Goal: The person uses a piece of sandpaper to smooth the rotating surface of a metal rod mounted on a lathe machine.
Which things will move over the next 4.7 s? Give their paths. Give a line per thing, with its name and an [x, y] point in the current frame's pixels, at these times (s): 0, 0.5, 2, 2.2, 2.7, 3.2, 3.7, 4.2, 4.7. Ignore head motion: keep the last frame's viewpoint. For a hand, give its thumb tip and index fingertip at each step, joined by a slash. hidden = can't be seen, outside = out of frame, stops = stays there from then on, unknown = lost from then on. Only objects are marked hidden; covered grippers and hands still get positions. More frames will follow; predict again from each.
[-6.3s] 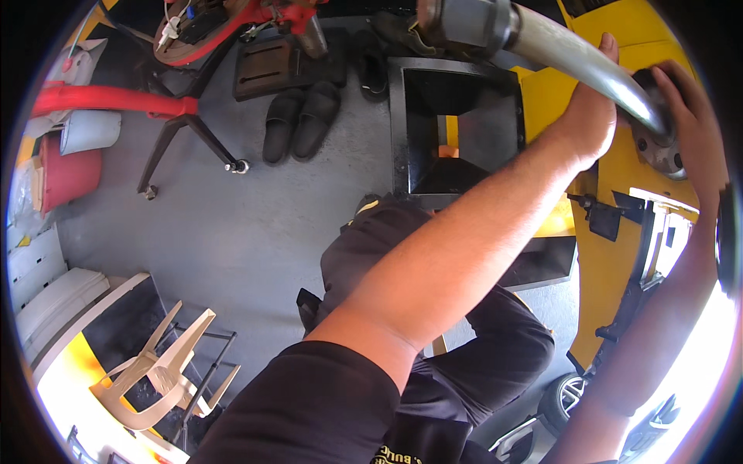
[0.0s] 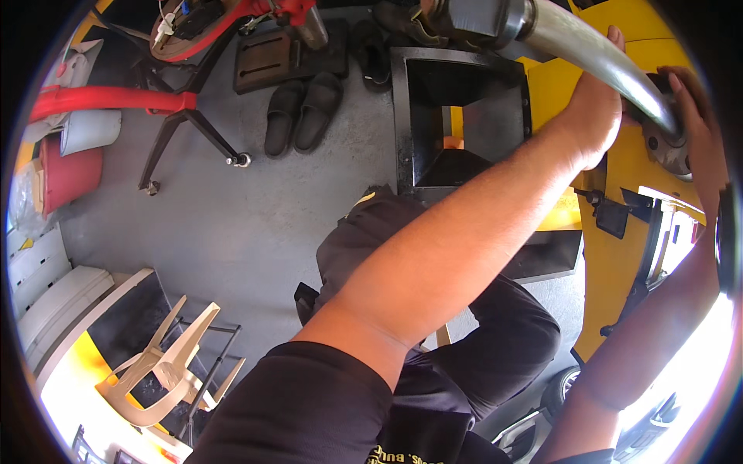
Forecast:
dark gray sandpaper sheet: [650, 93] [654, 95] [618, 122] [618, 108] [620, 111] [635, 140] [656, 142] [677, 161] [646, 158]
left hand: [597, 26]/[647, 69] [616, 20]/[655, 52] [598, 82]/[620, 84] [607, 76]/[617, 66] [605, 68]/[628, 61] [617, 129]/[629, 97] [615, 114]/[645, 118] [646, 153]/[659, 152] [619, 105]/[655, 134]

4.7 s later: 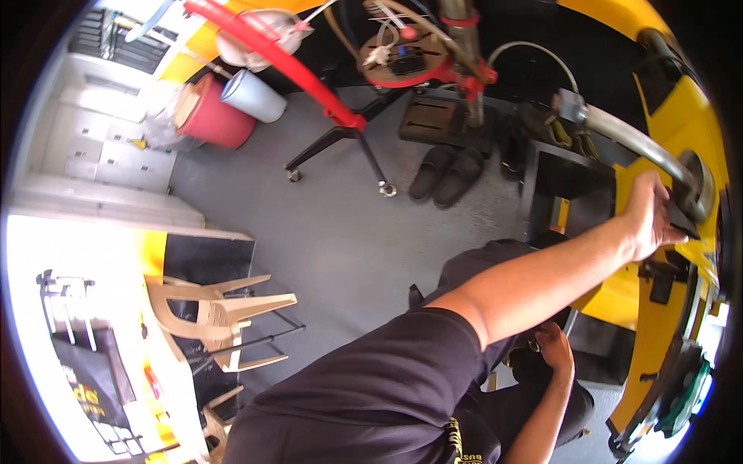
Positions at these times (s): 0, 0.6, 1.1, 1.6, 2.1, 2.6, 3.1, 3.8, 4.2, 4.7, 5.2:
dark gray sandpaper sheet: [680, 218] [684, 215] [674, 225] [669, 208] [653, 187] [659, 189] [667, 227] [688, 191] [690, 190] [704, 192] [689, 153]
left hand: [661, 180]/[686, 199] [673, 182]/[691, 205] [675, 206]/[681, 192] [670, 191]/[674, 178] [653, 179]/[661, 161] [659, 191]/[671, 169] [661, 228]/[677, 214] [697, 176]/[697, 122] [686, 198]/[709, 165] unknown
right hand: [538, 335]/[544, 326] [541, 331]/[546, 321] [542, 337]/[547, 328] [534, 332]/[542, 325] [529, 330]/[539, 320] [532, 328]/[538, 319] [536, 326]/[542, 317] [637, 249]/[675, 227] [641, 232]/[674, 212] [646, 237]/[677, 214] [650, 243]/[677, 223]

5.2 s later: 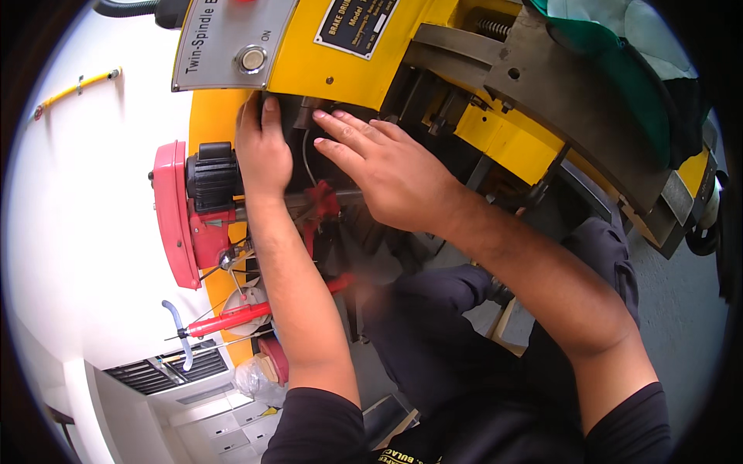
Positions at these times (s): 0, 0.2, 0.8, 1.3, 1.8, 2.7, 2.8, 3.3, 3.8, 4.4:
dark gray sandpaper sheet: [276, 110] [289, 115] [268, 113] [287, 107] [266, 109] [273, 103] [295, 112] [274, 104] [277, 97] [353, 193]
left hand: [276, 98]/[267, 88] [299, 105]/[267, 90] [259, 97]/[266, 92] [291, 104]/[268, 92] [247, 96]/[270, 95] [266, 94]/[266, 90] [312, 112]/[268, 94] [269, 99]/[270, 93] [265, 97]/[270, 91] [357, 206]/[329, 175]
right hand: [359, 176]/[328, 142] [377, 163]/[340, 130] [377, 176]/[342, 142] [384, 173]/[352, 157] [369, 168]/[340, 150] [382, 176]/[352, 161] [386, 169]/[357, 156] [383, 163]/[355, 151] [390, 170]/[362, 155] [336, 222]/[344, 174]

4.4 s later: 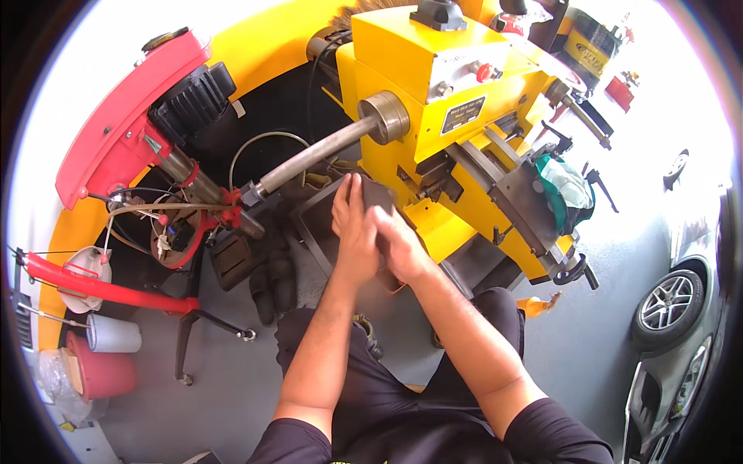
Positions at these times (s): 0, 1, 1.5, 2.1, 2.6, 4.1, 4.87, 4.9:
dark gray sandpaper sheet: [376, 200] [326, 161] [319, 160] [311, 159] [279, 181] [287, 178] [287, 171] [287, 172]
left hand: [371, 210]/[354, 177] [286, 209]/[289, 177] [259, 202]/[248, 177] [249, 188]/[250, 174] [229, 195]/[252, 169] [311, 184]/[308, 178] [304, 177]/[300, 168] [302, 176]/[299, 168]
right hand: [373, 209]/[364, 184] [328, 181]/[317, 141] [334, 164]/[317, 134] [322, 168]/[301, 135] [287, 197]/[275, 159] [287, 174]/[277, 170] [297, 178]/[283, 165] [297, 179]/[281, 164]

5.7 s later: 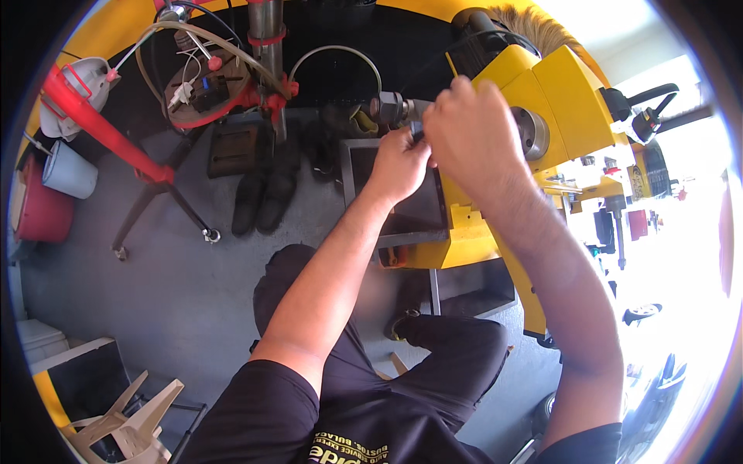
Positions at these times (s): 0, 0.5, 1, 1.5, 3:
dark gray sandpaper sheet: [418, 130] [405, 128] [438, 130] [447, 122] [424, 107]
left hand: [431, 138]/[433, 149] [423, 133]/[424, 133] [442, 140]/[443, 149] [450, 136]/[450, 142] [431, 127]/[434, 140]
right hand: [443, 140]/[452, 129] [441, 147]/[452, 147] [461, 136]/[463, 127] [488, 131]/[483, 121] [424, 79]/[423, 80]

